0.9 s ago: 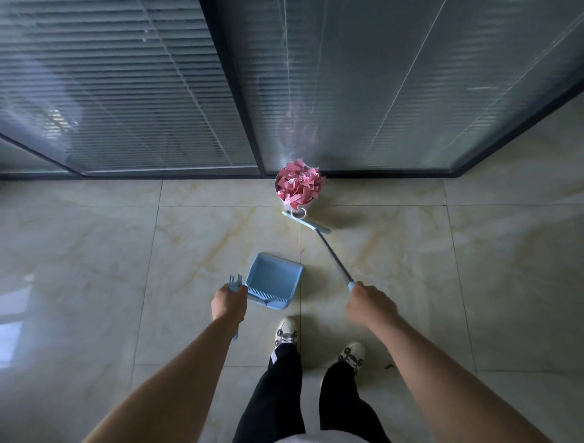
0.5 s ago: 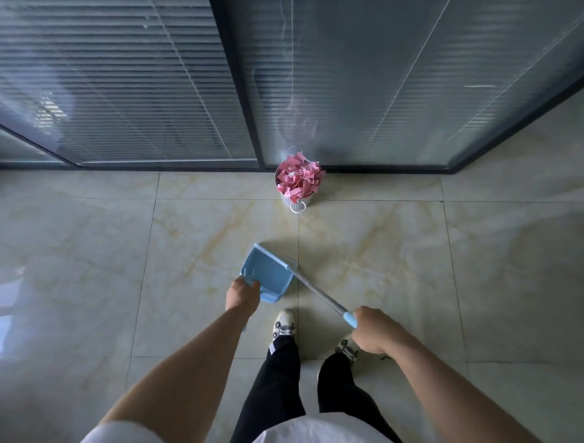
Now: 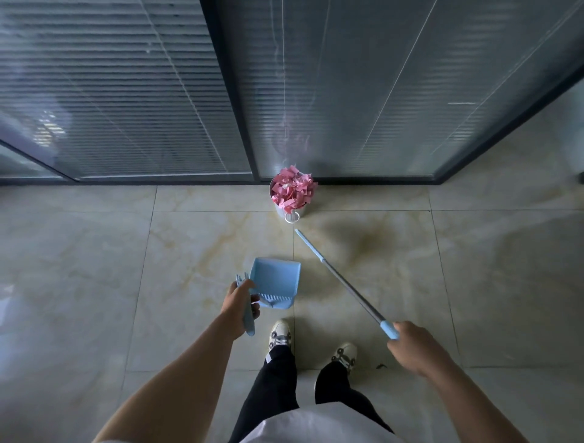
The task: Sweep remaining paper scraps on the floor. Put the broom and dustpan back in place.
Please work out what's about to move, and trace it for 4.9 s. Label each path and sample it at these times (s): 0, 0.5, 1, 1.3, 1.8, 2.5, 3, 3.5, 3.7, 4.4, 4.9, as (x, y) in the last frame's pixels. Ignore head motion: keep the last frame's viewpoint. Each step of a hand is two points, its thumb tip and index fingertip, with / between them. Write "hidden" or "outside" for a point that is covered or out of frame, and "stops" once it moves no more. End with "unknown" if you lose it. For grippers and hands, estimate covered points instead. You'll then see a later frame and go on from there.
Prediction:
blue long-handled dustpan: (275, 282) (276, 279) (249, 226) (272, 187) (285, 180) (306, 162) (319, 151) (254, 208) (249, 262) (297, 296) (325, 315)
blue broom with metal shaft: (345, 283) (361, 294) (368, 296) (369, 298) (370, 301) (369, 299) (369, 300) (370, 299) (377, 301) (413, 241) (344, 244)
left hand: (254, 286)/(253, 290) (229, 246)/(237, 255) (265, 233)/(269, 248) (323, 260)/(313, 263) (346, 300)/(327, 283) (307, 331)/(309, 307) (294, 337)/(303, 312) (337, 296)/(318, 287) (302, 275)/(291, 281) (296, 284)/(299, 289) (324, 289)/(303, 267)
right hand: (395, 340)/(397, 340) (395, 337)/(399, 334) (400, 335)/(400, 333) (401, 337)/(401, 337) (401, 340)/(401, 340) (402, 341)/(399, 340) (399, 342)/(397, 342) (398, 333)/(399, 334) (399, 322)/(395, 326) (413, 198)/(432, 219) (328, 212)/(347, 224)

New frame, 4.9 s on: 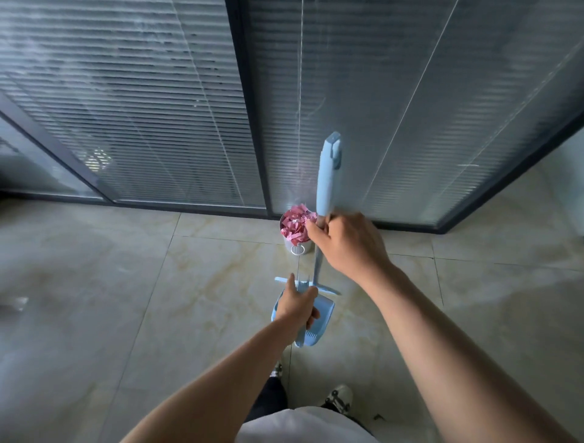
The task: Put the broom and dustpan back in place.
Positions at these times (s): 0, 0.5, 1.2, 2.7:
blue long-handled dustpan: (310, 320) (280, 313) (209, 265) (191, 159)
blue broom with metal shaft: (320, 243) (249, 235) (167, 182) (182, 128)
left hand: (311, 295)/(296, 278) (274, 276)/(279, 259) (204, 230)/(210, 222) (204, 165)/(209, 176)
right hand: (309, 217)/(325, 230) (230, 207)/(257, 221) (144, 163)/(174, 185) (182, 124)/(186, 128)

